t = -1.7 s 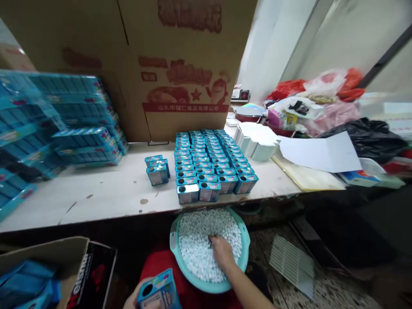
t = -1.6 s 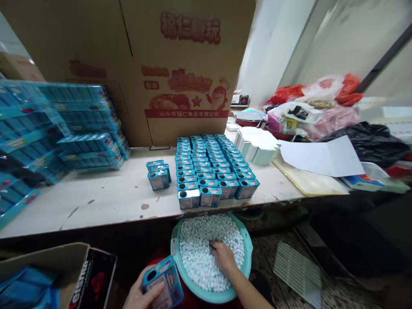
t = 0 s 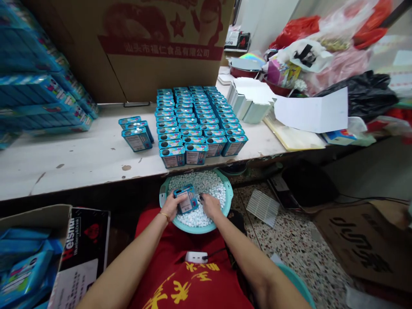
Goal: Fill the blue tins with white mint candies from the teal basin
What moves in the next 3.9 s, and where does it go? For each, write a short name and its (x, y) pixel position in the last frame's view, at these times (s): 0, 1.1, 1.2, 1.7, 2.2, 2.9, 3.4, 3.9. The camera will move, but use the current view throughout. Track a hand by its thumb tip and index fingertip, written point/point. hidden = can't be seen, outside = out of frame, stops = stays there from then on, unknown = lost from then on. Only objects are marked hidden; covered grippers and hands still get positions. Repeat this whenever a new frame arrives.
metal scoop: (201, 198) (193, 194) (200, 190) (202, 197) (197, 195) (211, 196) (196, 196) (194, 199)
blue candy tin: (186, 199) (183, 196) (181, 194) (182, 199) (181, 194) (179, 197) (165, 193) (182, 198)
left hand: (187, 195)/(183, 191) (186, 201)/(185, 191) (184, 200)/(180, 190) (181, 196)/(177, 190) (184, 200)/(182, 190) (181, 203)/(178, 193) (170, 199)/(164, 190) (183, 202)/(182, 192)
right hand: (204, 200)/(201, 197) (204, 195)/(204, 194) (214, 194)/(212, 191) (201, 199)/(198, 195) (208, 200)/(203, 195) (221, 199)/(217, 196) (203, 200)/(200, 195) (204, 200)/(201, 199)

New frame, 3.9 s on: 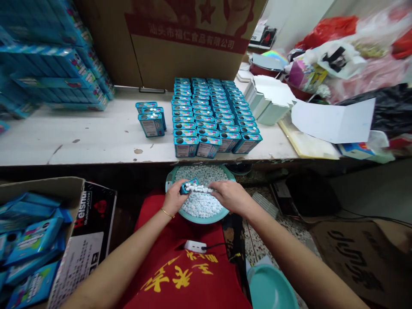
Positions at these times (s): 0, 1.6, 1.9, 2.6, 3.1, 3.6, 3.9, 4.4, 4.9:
metal scoop: (202, 189) hidden (211, 201) (207, 192) (204, 184) (206, 184) (228, 187) (198, 187) (207, 183)
blue candy tin: (188, 187) (149, 130) stops
blue candy tin: hidden hidden hidden (168, 201) (186, 185) (187, 187) (181, 183) (172, 181) (188, 184)
left hand: (189, 191)/(190, 182) (53, 230)/(16, 224) unknown

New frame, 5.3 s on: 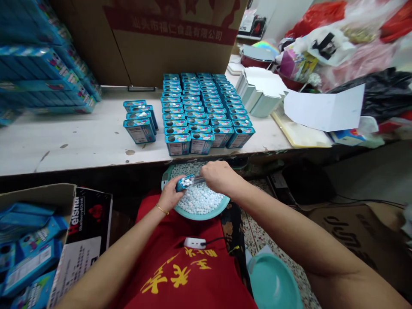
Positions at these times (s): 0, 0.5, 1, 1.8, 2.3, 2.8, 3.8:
metal scoop: (197, 179) (203, 190) (202, 178) (216, 183) (198, 186) (196, 180) (200, 177)
blue candy tin: (185, 183) (172, 179) (173, 179) (178, 181) (166, 181) (179, 181) (178, 181)
left hand: (184, 190)/(185, 177) (175, 186)/(171, 175) (177, 186)/(173, 175) (179, 188)/(177, 177) (170, 187)/(165, 177) (180, 188)/(180, 176) (183, 186)/(178, 176)
right hand: (205, 175)/(204, 175) (210, 191)/(206, 190) (213, 182)/(207, 180) (228, 184)/(223, 186) (208, 187)/(203, 186) (210, 179)/(203, 182) (218, 180)/(210, 176)

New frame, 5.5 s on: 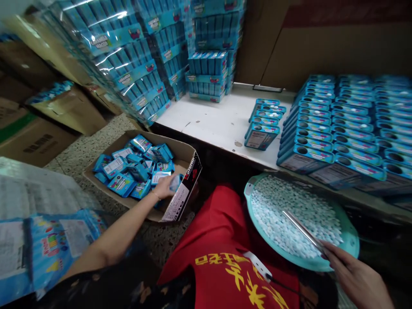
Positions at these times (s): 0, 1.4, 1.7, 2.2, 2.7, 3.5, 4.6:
metal scoop: (304, 232) (297, 218) (317, 209) (319, 209) (348, 225) (314, 209) (290, 215)
blue candy tin: (175, 182) (262, 206) (282, 201) (288, 207) (277, 195) (273, 188) (267, 185)
left hand: (178, 190)/(178, 176) (262, 228)/(266, 193) (283, 220)/(286, 188) (289, 229)/(290, 193) (280, 206)/(274, 191) (273, 195)/(270, 184) (267, 191)/(262, 179)
right hand: (325, 255)/(319, 246) (303, 219)/(294, 213) (343, 227)/(327, 218) (341, 215)/(327, 212) (386, 250)/(363, 243) (338, 226)/(323, 215) (298, 220)/(289, 213)

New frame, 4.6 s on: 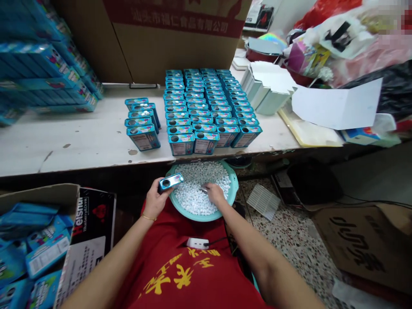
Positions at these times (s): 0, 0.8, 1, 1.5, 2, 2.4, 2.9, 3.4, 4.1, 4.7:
metal scoop: (203, 189) (195, 183) (203, 181) (196, 189) (198, 181) (204, 180) (214, 184) (205, 192) (202, 191) (217, 191)
blue candy tin: (171, 182) (183, 184) (180, 183) (169, 179) (181, 182) (179, 186) (179, 182) (182, 187) (184, 190) (142, 147)
left hand: (172, 188)/(166, 179) (183, 189)/(181, 180) (180, 189)/(177, 179) (173, 185)/(166, 177) (181, 188)/(178, 178) (178, 191)/(176, 181) (179, 188)/(174, 178) (183, 194)/(179, 183) (184, 194)/(184, 184) (144, 156)/(137, 147)
right hand: (208, 189)/(203, 188) (206, 183)/(203, 184) (223, 183)/(215, 184) (205, 189)/(201, 189) (214, 182)/(205, 183) (224, 182)/(216, 183) (232, 189)/(224, 187) (214, 193)/(209, 193) (217, 193)/(209, 191) (232, 197)/(225, 194)

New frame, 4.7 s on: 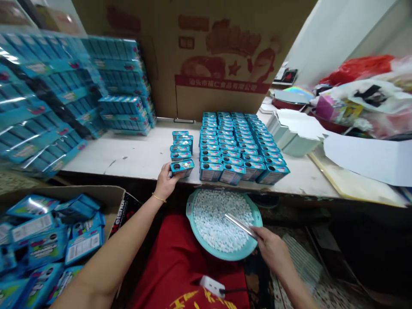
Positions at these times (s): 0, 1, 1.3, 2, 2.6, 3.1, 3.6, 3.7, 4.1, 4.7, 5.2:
metal scoop: (240, 225) (225, 228) (218, 218) (208, 204) (196, 188) (214, 231) (202, 211) hidden hidden hidden hidden
blue candy tin: (180, 149) (180, 149) (179, 143) (184, 133) (187, 126) stops
blue candy tin: (181, 155) (181, 155) (180, 149) (184, 138) (188, 130) stops
blue candy tin: (182, 168) (177, 165) (182, 160) (187, 141) stops
blue candy tin: (183, 142) (183, 142) (181, 140) (185, 129) (188, 122) (188, 122) (188, 122) (188, 122) (189, 120) (189, 124) (189, 118)
blue candy tin: (184, 137) (184, 137) (184, 137) (184, 137) (184, 137) (184, 137) (184, 137) (184, 137) (197, 121) (194, 117) (193, 116)
blue candy tin: (180, 133) (180, 133) (180, 133) (184, 120) (189, 118) (189, 118) (189, 118) (189, 118) (190, 116) (193, 115) (192, 111)
left hand: (183, 176)/(178, 168) (167, 162)/(159, 148) (188, 169)/(189, 146) (184, 148)/(189, 133) (163, 143)/(157, 130) (60, 246)/(52, 234) (145, 136)/(145, 133) (160, 126)/(161, 125) (186, 119)/(185, 117) (187, 115)/(189, 111) (182, 117)/(190, 122)
right hand: (258, 234)/(249, 230) (237, 232)/(230, 231) (237, 217)/(227, 218) (183, 127)/(182, 128) (204, 119)/(203, 116) (231, 235)/(231, 239) unknown

